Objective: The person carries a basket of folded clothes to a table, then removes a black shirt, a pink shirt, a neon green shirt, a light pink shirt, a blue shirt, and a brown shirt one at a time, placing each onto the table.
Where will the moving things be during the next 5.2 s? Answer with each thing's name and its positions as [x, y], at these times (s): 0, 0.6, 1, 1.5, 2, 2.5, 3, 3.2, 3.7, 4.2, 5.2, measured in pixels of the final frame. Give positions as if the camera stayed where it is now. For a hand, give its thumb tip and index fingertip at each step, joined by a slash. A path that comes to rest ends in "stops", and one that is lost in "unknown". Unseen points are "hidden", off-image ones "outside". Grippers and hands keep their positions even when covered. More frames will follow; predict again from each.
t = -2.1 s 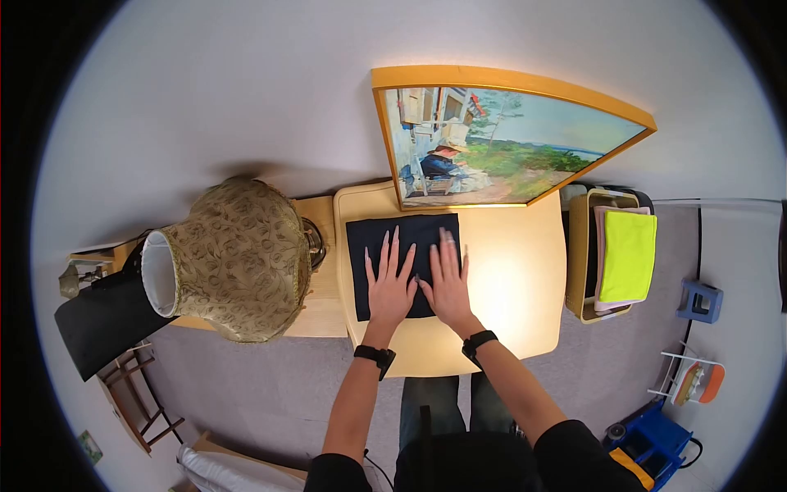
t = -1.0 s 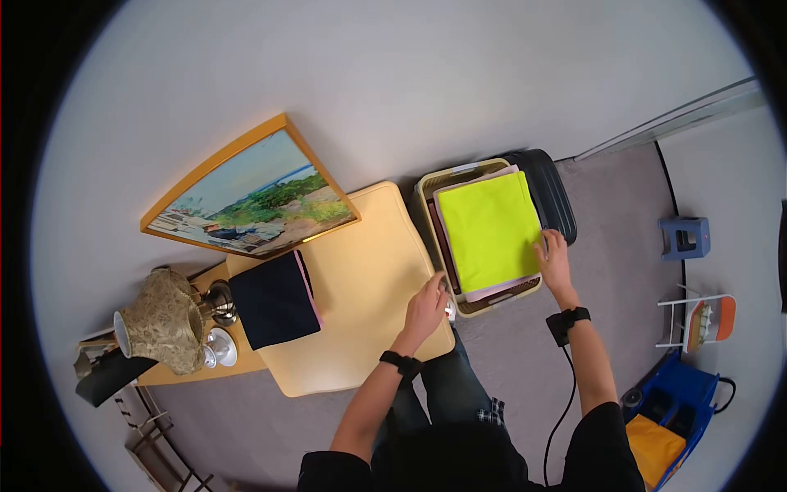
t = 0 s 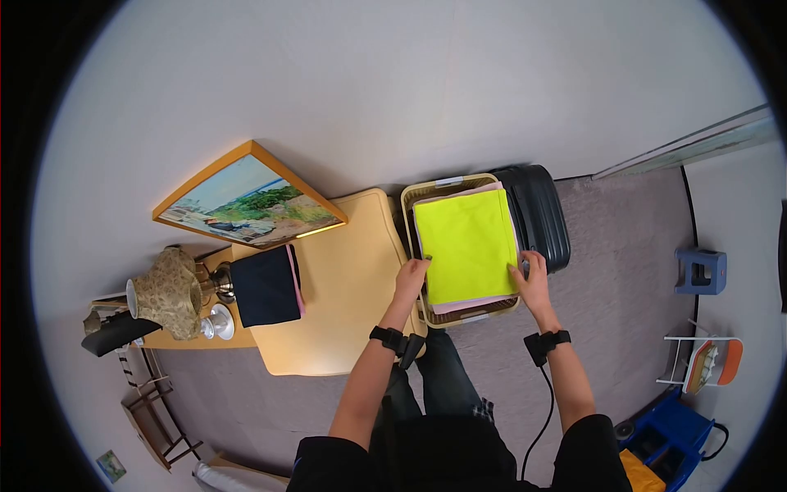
neon green folded shirt: [467, 247] [469, 245] [471, 252] [361, 345] [352, 351] [279, 310] [262, 285] [254, 288] [263, 288] stops
left hand: [426, 260]/[427, 264] [440, 246]/[434, 241] [450, 251]/[453, 224] [336, 326]/[349, 306] [314, 341]/[325, 344] [251, 318]/[248, 299] [236, 306]/[225, 290] [230, 314]/[217, 297] [234, 317]/[224, 298] [262, 303]/[249, 279] [418, 295]/[418, 279]
right hand: [513, 270]/[523, 253] [541, 295]/[552, 279] [539, 290]/[554, 246] [391, 335]/[383, 319] [370, 344]/[373, 339] [295, 302]/[299, 297] [276, 280]/[284, 273] [271, 282]/[279, 277] [271, 300]/[269, 279] unknown

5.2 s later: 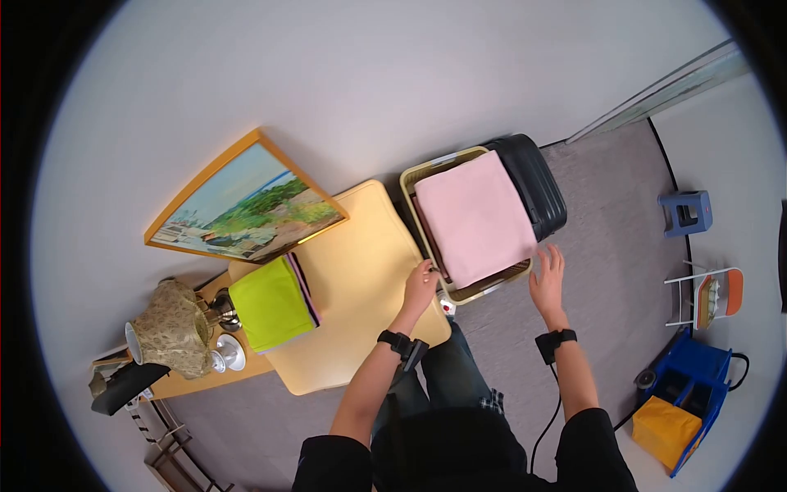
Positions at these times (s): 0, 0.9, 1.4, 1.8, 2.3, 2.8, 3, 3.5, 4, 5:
pale pink folded shirt: [476, 219] [475, 218] [480, 216] [479, 218] [391, 322] [381, 311] [369, 301] [351, 264] stops
left hand: [437, 274]/[432, 259] [437, 240]/[432, 245] [461, 233]/[452, 226] [468, 241]/[454, 219] [364, 342]/[366, 316] [350, 309]/[350, 292] [335, 289]/[336, 271] [348, 314]/[342, 291] [352, 323]/[349, 296] [449, 224]/[445, 226]
right hand: [537, 274]/[540, 250] [554, 300]/[557, 279] [550, 305]/[553, 285] [554, 305]/[558, 285] [497, 326]/[493, 309] [420, 314]/[407, 293] [401, 336]/[384, 320] [371, 288]/[354, 276] [392, 295]/[377, 281] [511, 232]/[517, 230]

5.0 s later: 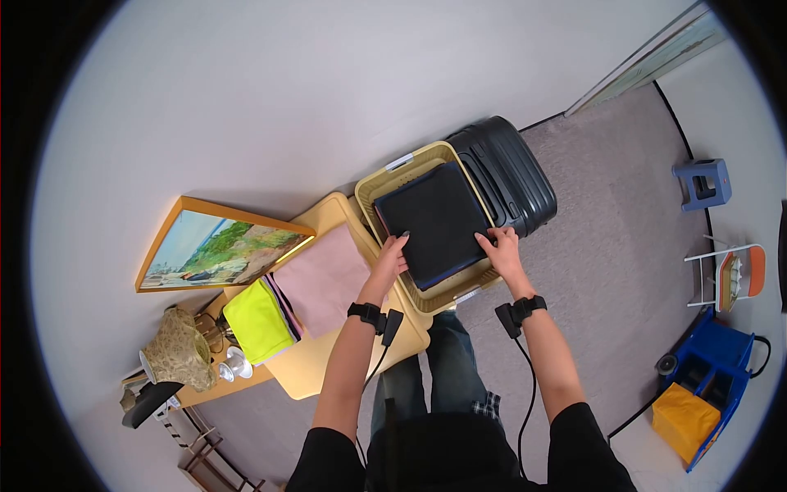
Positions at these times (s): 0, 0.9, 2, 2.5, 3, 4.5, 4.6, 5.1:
small black folded shirt: [434, 224] [368, 300] [296, 374] stops
left hand: [406, 235]/[408, 235] [344, 322]/[351, 305] [282, 387]/[270, 375] [313, 386]/[299, 366] [295, 379]/[289, 363] [409, 246]/[404, 255] [411, 248]/[397, 251] [414, 248]/[396, 243]
right hand: [477, 237]/[488, 232] [385, 303]/[386, 283] [300, 368]/[304, 355] [306, 359]/[308, 348] [407, 307]/[405, 291] [464, 269]/[462, 252] [467, 269]/[462, 252] [485, 259]/[482, 249]

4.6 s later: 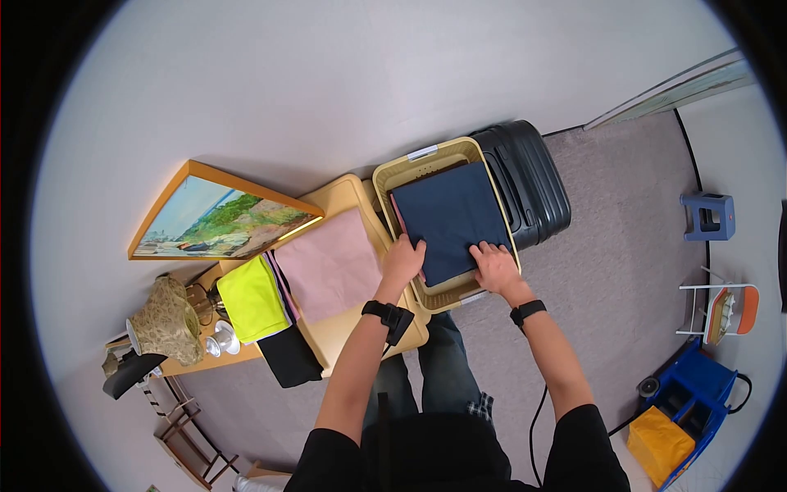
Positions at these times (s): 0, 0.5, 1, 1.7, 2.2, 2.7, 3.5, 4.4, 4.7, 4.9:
navy blue folded shirt: [450, 221] [451, 222] [457, 220] [458, 221] [407, 304] [301, 373] [372, 347] [246, 305] [239, 305] [247, 303]
left hand: [425, 242]/[409, 243] [427, 242]/[408, 235] [431, 219]/[414, 224] [438, 227]/[434, 219] [385, 319]/[392, 294] [281, 375]/[288, 354] [339, 351]/[339, 342] [233, 330]/[217, 311] stops
right hand: [478, 271]/[476, 253] [498, 263]/[497, 253] [521, 277]/[521, 263] [530, 299]/[533, 281] [452, 313]/[450, 220] [317, 369]/[311, 344] [388, 350]/[392, 327] [251, 307]/[257, 283] [247, 310]/[252, 284] [255, 308]/[265, 284]

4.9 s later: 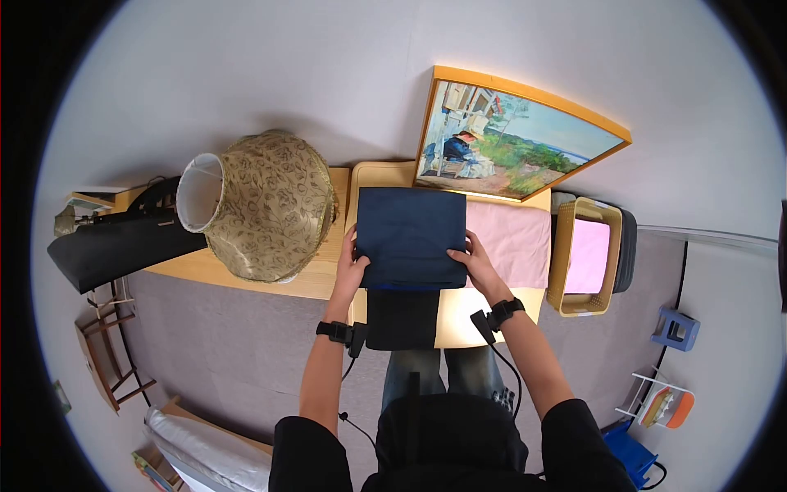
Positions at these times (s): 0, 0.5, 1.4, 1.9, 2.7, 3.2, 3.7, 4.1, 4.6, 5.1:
bright pink folded shirt: [588, 257] [588, 257] [588, 257] [588, 257] [588, 257] [588, 257] [602, 255] [604, 258] [617, 291] [529, 322]
left hand: [364, 260]/[355, 224] [371, 267]/[364, 233] [412, 262]/[411, 230] [416, 275]/[422, 244] [585, 298]/[595, 278] [573, 292]/[577, 275] [587, 264]/[580, 264] [590, 272]/[585, 254] [611, 304]/[611, 282] [502, 309]/[504, 307]
right hand: [448, 251]/[456, 230] [455, 258]/[475, 229] [417, 295]/[426, 252] [427, 299]/[431, 259] [575, 303]/[585, 278] [575, 280]/[579, 267] [596, 291]/[600, 275] [609, 301]/[614, 282] [632, 282]/[632, 247] [551, 313]/[539, 307]

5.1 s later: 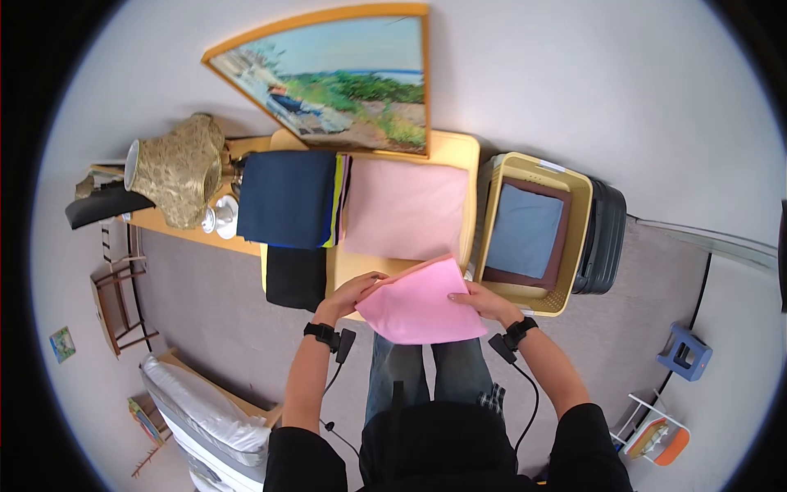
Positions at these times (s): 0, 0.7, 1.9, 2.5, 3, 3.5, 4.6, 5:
bright pink folded shirt: [421, 304] [333, 288] [277, 199] stops
gray-blue folded shirt: [524, 231] [524, 231] [524, 231] [524, 231] [524, 231] [527, 229] [539, 263] [484, 281]
left hand: [379, 280]/[391, 280] [287, 311]/[299, 283] [236, 211]/[219, 187] [274, 215]/[266, 179] [293, 216]/[283, 180] [465, 267]/[479, 252] [494, 277]/[506, 234] [426, 254]/[451, 221]
right hand: [449, 297]/[441, 289] [353, 270]/[355, 262] [305, 222]/[320, 190] [332, 241]/[338, 215] [487, 320]/[497, 306] [545, 240]/[551, 221] [560, 278]/[559, 266] [527, 329]/[533, 299]

